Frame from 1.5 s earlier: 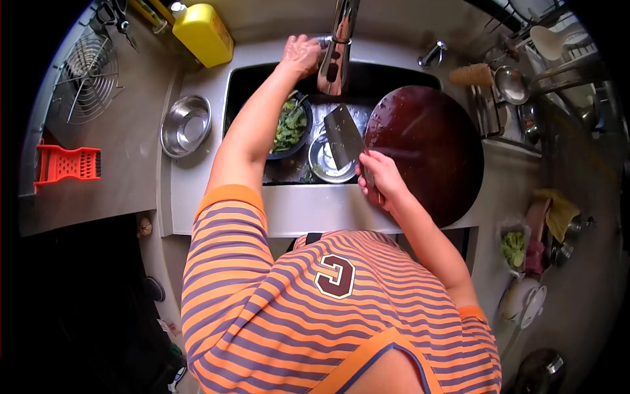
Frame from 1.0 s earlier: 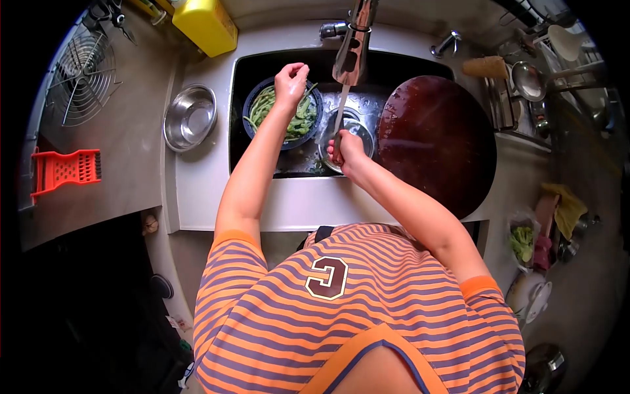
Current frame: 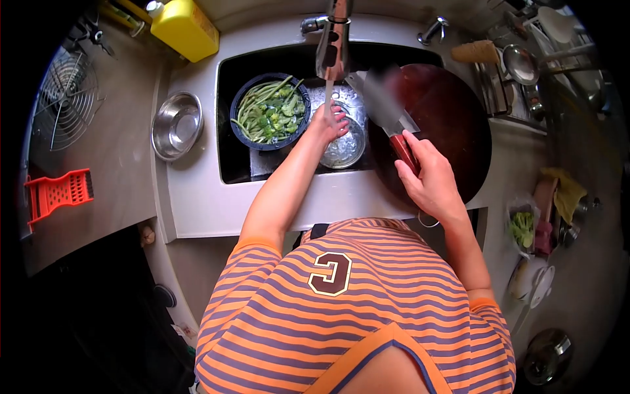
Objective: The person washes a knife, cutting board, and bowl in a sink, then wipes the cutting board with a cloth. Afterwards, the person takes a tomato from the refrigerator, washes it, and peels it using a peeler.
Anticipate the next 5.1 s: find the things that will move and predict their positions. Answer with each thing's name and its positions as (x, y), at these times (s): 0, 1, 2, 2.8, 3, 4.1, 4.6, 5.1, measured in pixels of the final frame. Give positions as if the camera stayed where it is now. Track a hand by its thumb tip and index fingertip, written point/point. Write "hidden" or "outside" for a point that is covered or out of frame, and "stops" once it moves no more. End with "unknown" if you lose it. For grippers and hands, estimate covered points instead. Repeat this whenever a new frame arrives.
cleaver with brown wooden handle: (388, 114) (336, 106) hidden hidden hidden hidden hidden hidden
left hand: (332, 99)/(340, 108) (329, 132)/(328, 106) unknown
right hand: (400, 164)/(407, 134) (343, 136)/(344, 126) (405, 153)/(405, 141) (430, 162)/(430, 153) (459, 164)/(460, 156) (424, 106)/(445, 100) (330, 101)/(330, 102) (481, 173)/(483, 177)

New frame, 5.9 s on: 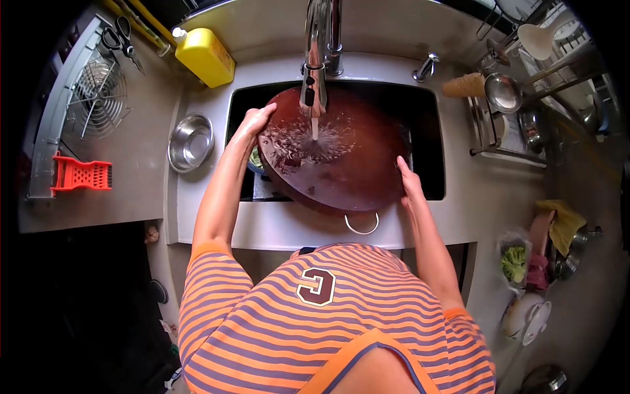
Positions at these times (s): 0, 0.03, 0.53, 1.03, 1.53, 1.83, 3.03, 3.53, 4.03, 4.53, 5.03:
round dark brown cutting board: (333, 151) (328, 150) (318, 165) (377, 165) (345, 148) (306, 150) (418, 175) stops
clear plastic bag with broccoli: (513, 261) (513, 261) (513, 261) (513, 261) (513, 261) (513, 261) (513, 261) (513, 261) (510, 254) (542, 252) (524, 230)
left hand: (277, 106)/(278, 115) (270, 106)/(272, 116) (241, 141)/(250, 142) (308, 146)/(318, 145) (283, 129)/(284, 118) (244, 141)/(232, 133) (375, 171)/(365, 163) (376, 172)/(372, 166) (376, 177)/(364, 163) (282, 116)/(284, 121) (297, 114)/(294, 117)
right hand: (398, 157)/(390, 164) (394, 154)/(385, 161) (387, 150)/(375, 155) (454, 161)/(448, 167) (417, 155)/(405, 154) (375, 137)/(377, 131) (476, 188)/(475, 189) (495, 248)/(512, 234) (518, 258)/(524, 243) (578, 261)/(581, 251) (575, 244)/(578, 235)

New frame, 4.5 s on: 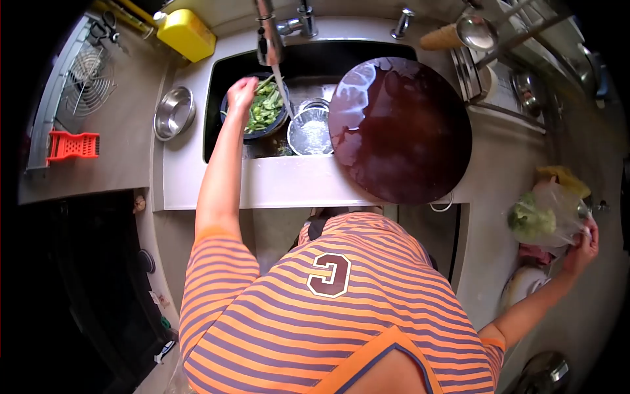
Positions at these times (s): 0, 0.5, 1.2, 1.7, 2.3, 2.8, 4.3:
clear plastic bag with broccoli: (543, 216) (520, 186) (521, 236) (508, 238) stops
small pink dishcloth: (449, 385) (449, 385) (449, 385) (449, 385) (449, 385) (440, 384) (468, 240)
left hand: (255, 76)/(258, 82) (272, 76)/(271, 79) (283, 153)/(276, 142) (282, 152)/(274, 143) (277, 155)/(269, 148) (298, 149)/(287, 142) (299, 125)/(297, 127)
right hand: (584, 228)/(587, 217) (580, 205)/(583, 196) (539, 260)/(539, 258) (536, 237)/(532, 239) (511, 318)/(510, 317) (442, 389)/outside (476, 252)/(480, 244)

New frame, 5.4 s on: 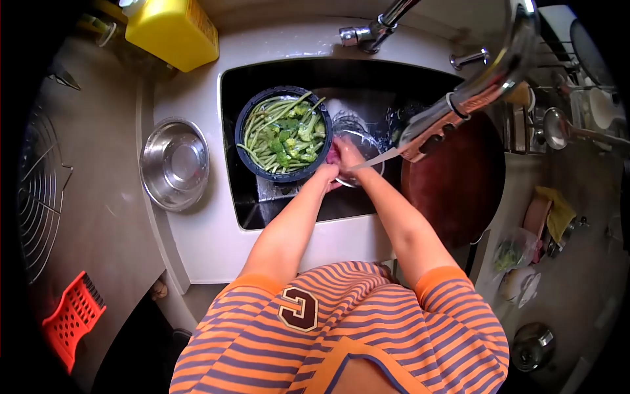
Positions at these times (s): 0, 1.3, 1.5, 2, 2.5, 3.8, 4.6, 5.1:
stainless steel bowl: (356, 158) (354, 152) (351, 138) (347, 147) (346, 153) (342, 153) (364, 159) (365, 152)
small pink dishcloth: (334, 157) (349, 159) (343, 162) (373, 117) (332, 147) (338, 141) (353, 156) (359, 163)
left hand: (339, 169)/(343, 166) (347, 162)/(353, 163) (356, 155)/(362, 155) (351, 157)/(357, 172) (361, 156)/(381, 168) (342, 158)/(341, 149) (343, 142)/(339, 136) (338, 143)/(339, 145)
right hand: (334, 158)/(334, 144) (365, 170)/(364, 163) (350, 172)/(347, 159) (361, 96)/(359, 97) (332, 153)/(331, 141) (339, 152)/(332, 141) (356, 173)/(361, 167) (346, 162)/(348, 164)

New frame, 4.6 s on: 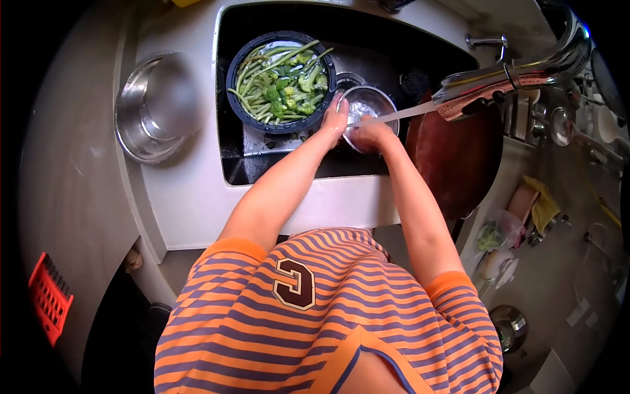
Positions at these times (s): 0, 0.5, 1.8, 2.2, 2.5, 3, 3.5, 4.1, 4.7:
stainless steel bowl: (368, 117) (368, 111) (354, 127) (323, 159) (437, 200) (510, 188) stops
stainless steel bowl: (157, 108) (157, 108) (157, 108) (157, 108) (157, 108) (218, 87) (371, 122) (348, 80) (374, 113)
small pink dishcloth: (357, 113) (360, 122) (364, 138) (364, 138) (364, 138) (364, 138) (364, 138) (363, 134) (362, 126)
left hand: (347, 97)/(340, 91) (338, 99)/(337, 101) (325, 116)/(341, 98) (278, 196)/(247, 128) (169, 124)/(194, 115) (221, 126)/(226, 119) (341, 136)/(335, 123) (318, 97)/(305, 81) (344, 107)/(341, 97)
right hand: (356, 132)/(360, 126) (347, 118)/(348, 121) (396, 152)/(423, 118) (367, 158)/(375, 137) (480, 210)/(498, 200) (500, 198)/(499, 193) (508, 191)/(500, 182) (353, 141)/(356, 136) (356, 135)/(361, 118)

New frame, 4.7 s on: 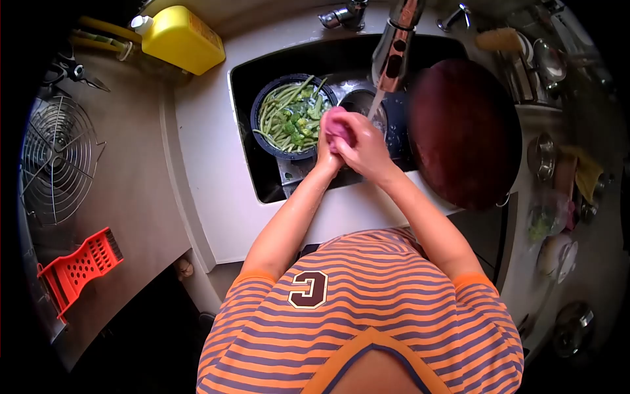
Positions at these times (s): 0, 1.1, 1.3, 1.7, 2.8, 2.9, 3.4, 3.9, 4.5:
stainless steel bowl: (358, 118) (360, 120) (350, 113) (341, 97) (333, 121) (340, 123) (341, 121) (340, 126) (366, 114)
small pink dishcloth: (338, 128) (357, 101) (332, 121) (388, 112) (351, 125) (342, 111) (352, 139) (376, 119) (397, 152)
left hand: (338, 122)/(337, 114) (334, 117)/(331, 111) (317, 106)/(324, 104) (316, 109)/(318, 108) (350, 109)/(365, 115) (356, 119)/(372, 128) (363, 120)/(373, 125) (340, 127)/(357, 121) (339, 131)/(331, 123)
right hand: (339, 138)/(337, 122) (347, 107)/(360, 88) (330, 129)/(324, 118) (388, 118)/(390, 112) (349, 134)/(346, 117) (347, 115)/(339, 102) (344, 152)/(343, 137) (361, 82)/(357, 91) (402, 141)/(397, 138)

